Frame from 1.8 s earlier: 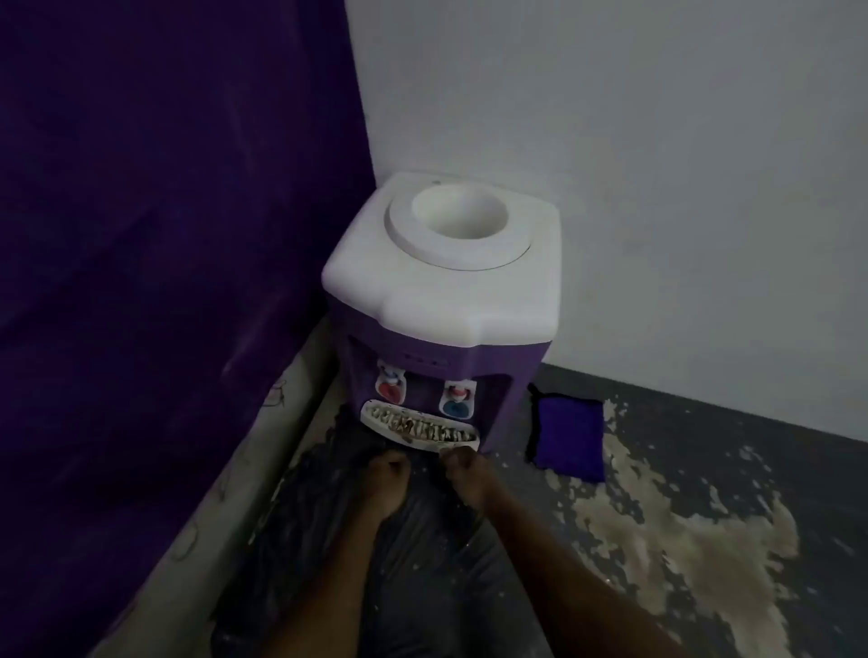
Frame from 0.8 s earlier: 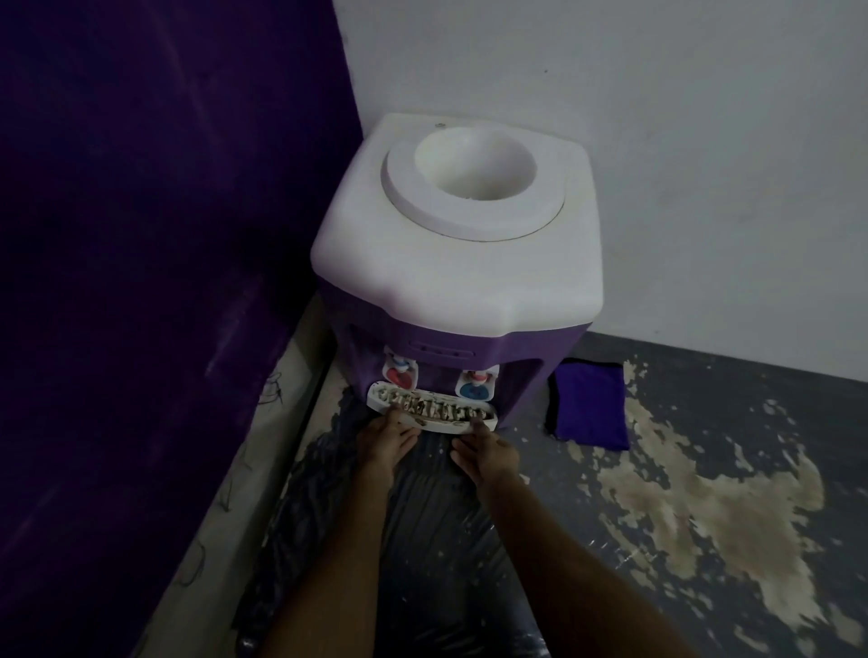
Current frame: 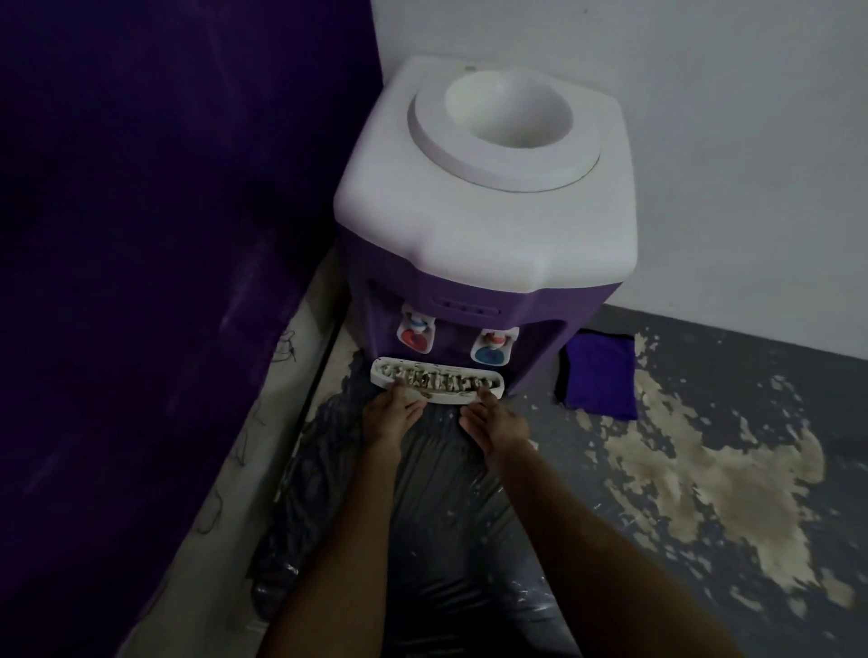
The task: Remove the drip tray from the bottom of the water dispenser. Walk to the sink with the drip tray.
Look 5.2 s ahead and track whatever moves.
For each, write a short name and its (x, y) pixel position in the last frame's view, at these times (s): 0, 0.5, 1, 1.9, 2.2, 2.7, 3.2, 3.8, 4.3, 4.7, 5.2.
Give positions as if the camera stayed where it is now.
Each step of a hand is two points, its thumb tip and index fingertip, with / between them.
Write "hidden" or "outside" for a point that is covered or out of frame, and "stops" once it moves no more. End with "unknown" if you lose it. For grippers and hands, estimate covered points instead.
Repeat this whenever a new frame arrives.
white slotted drip tray: (437, 381) (451, 391) (472, 426) outside hidden hidden hidden hidden hidden hidden hidden
left hand: (404, 379)/(414, 389) (416, 386)/(424, 397) (425, 418)/(429, 423) outside unknown
right hand: (476, 392)/(471, 401) (490, 402)/(483, 413) (517, 428)/(507, 439) outside outside unknown

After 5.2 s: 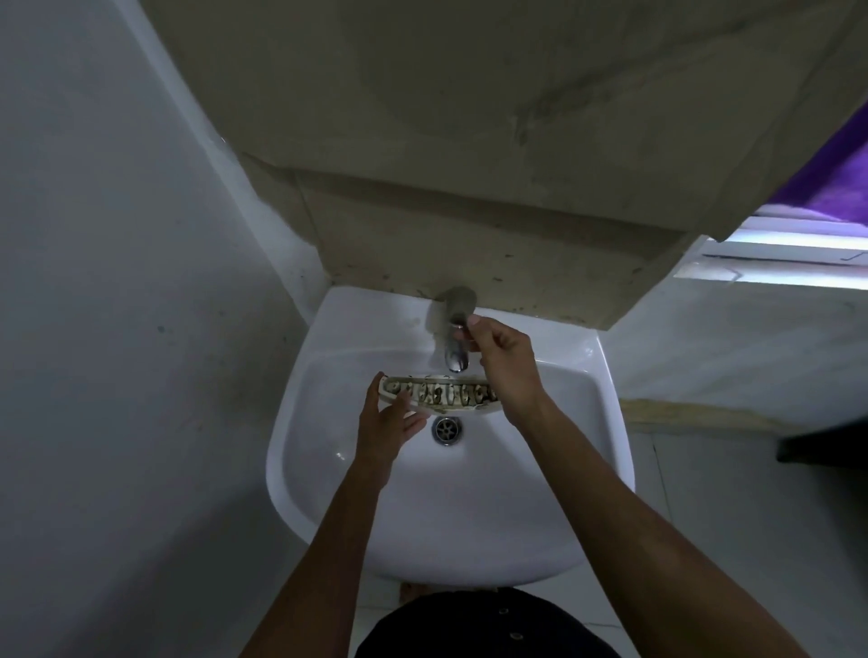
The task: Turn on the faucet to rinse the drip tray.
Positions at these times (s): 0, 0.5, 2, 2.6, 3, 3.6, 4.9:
left hand: (412, 394)/(392, 375) (407, 401)/(388, 381) (433, 388)/(390, 385) (414, 378)/(400, 380) (443, 389)/(398, 389) (400, 382)/(390, 382) (383, 381)/(393, 362)
right hand: (475, 318)/(457, 335) (501, 382)/(517, 370) (474, 386)/(493, 378) (466, 382)/(502, 383) (503, 374)/(502, 381) (506, 378)/(491, 377) (485, 387)/(501, 371)

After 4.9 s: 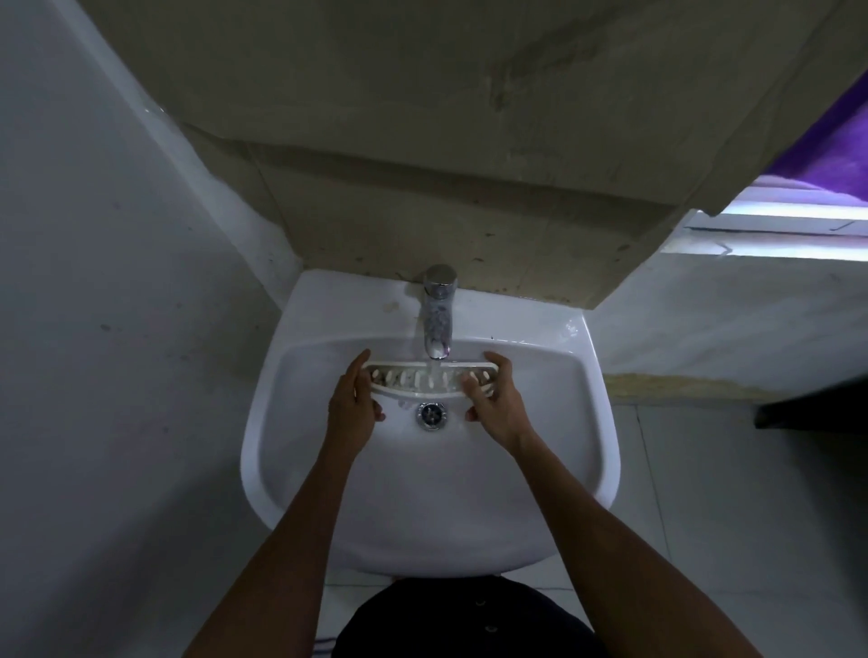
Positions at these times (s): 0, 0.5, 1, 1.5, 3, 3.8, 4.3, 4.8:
left hand: (361, 369)/(371, 349) (377, 373)/(370, 368) (378, 376)/(372, 367) (397, 382)/(372, 372) (389, 380)/(370, 370) (376, 375)/(378, 371) (379, 390)/(379, 379) (366, 373)/(373, 364)
right hand: (468, 372)/(484, 355) (469, 368)/(471, 361) (467, 363)/(474, 355) (461, 372)/(473, 362) (475, 365)/(467, 364) (482, 378)/(471, 369) (487, 362)/(471, 358) (494, 377)/(474, 369)

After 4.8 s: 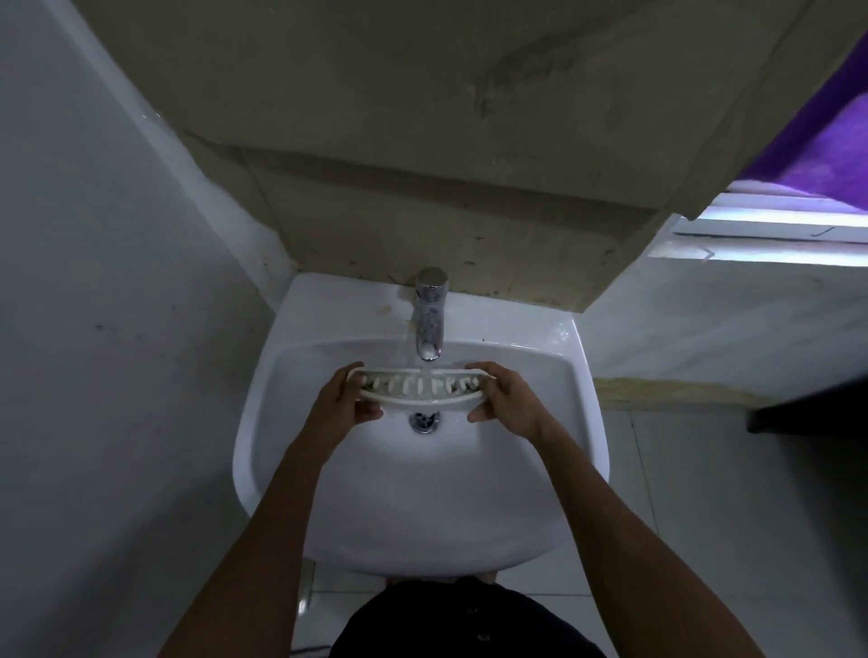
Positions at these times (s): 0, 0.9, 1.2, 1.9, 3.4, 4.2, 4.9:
white slotted drip tray: (423, 388) (408, 384) (394, 384) (391, 384) (429, 381) (454, 377) (467, 376)
left hand: (359, 374)/(366, 366) (338, 373)/(348, 366) (366, 379)/(341, 367) (382, 375)/(326, 361) (381, 373)/(381, 366) (420, 374)/(405, 359) (429, 380)/(421, 362)
right hand: (485, 378)/(466, 371) (468, 364)/(453, 365) (454, 366)/(445, 366) (438, 371)/(432, 365) (454, 376)/(477, 366) (448, 379)/(494, 359) (463, 376)/(505, 358)

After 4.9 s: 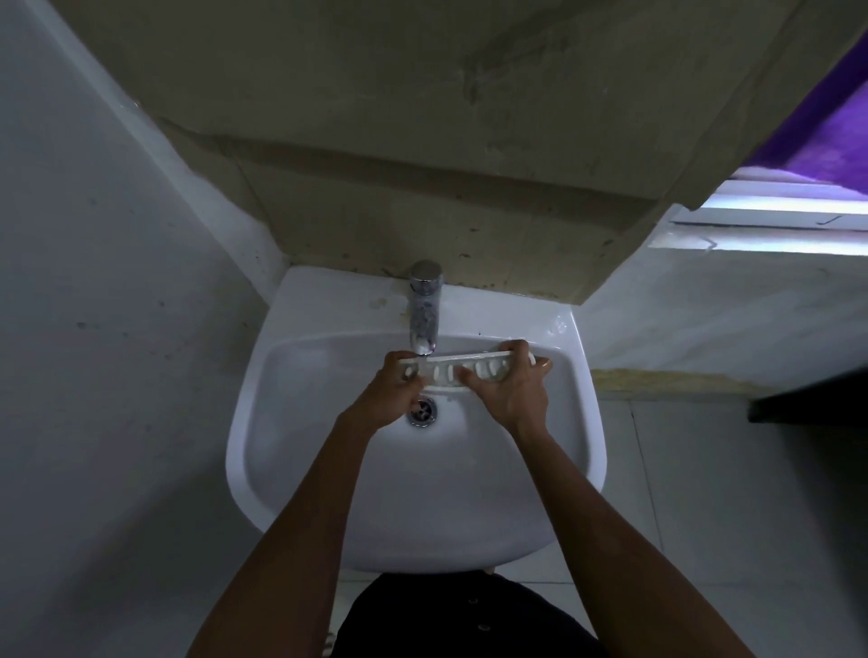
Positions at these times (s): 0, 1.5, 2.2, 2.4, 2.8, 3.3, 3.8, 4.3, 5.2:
white slotted drip tray: (462, 370) (426, 380) (413, 381) (409, 377) (407, 374) (415, 374) (421, 380) stops
left hand: (424, 375)/(416, 357) (358, 369)/(371, 378) (349, 376)/(352, 361) (342, 374)/(346, 363) (365, 384)/(343, 360) (393, 401)/(362, 354) (397, 400)/(366, 361) (363, 362)/(352, 392) (357, 370)/(354, 380)
right hand: (458, 371)/(501, 353) (489, 361)/(482, 365) (478, 372)/(468, 358) (462, 391)/(467, 349) (458, 382)/(464, 345) (460, 387)/(463, 355) (471, 382)/(471, 358) (472, 366)/(471, 398) (472, 366)/(466, 384)

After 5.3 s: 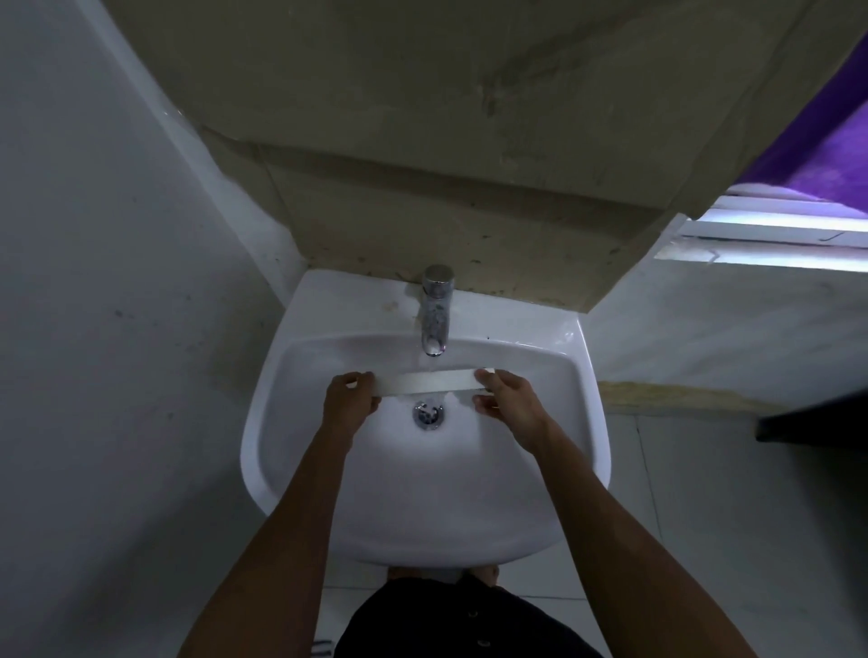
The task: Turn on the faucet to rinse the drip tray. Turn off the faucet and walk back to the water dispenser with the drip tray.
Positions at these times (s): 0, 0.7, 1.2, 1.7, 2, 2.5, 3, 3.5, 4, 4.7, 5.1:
left hand: (369, 374)/(370, 381) (371, 368)/(374, 368) (358, 372)/(369, 368) (355, 371)/(369, 365) (367, 374)/(374, 367) (357, 376)/(365, 367) (358, 381)/(366, 377) (361, 379)/(368, 371) (359, 379)/(368, 369) (356, 378)/(366, 366) (369, 409)/(364, 373)
right hand: (478, 374)/(471, 379) (488, 383)/(476, 360) (482, 376)/(472, 357) (490, 364)/(475, 373) (488, 367)/(476, 367) (496, 364)/(475, 366) (482, 388)/(470, 381) (480, 318)/(477, 284) (474, 336)/(438, 305) (495, 379)/(479, 376) (497, 384)/(480, 374)

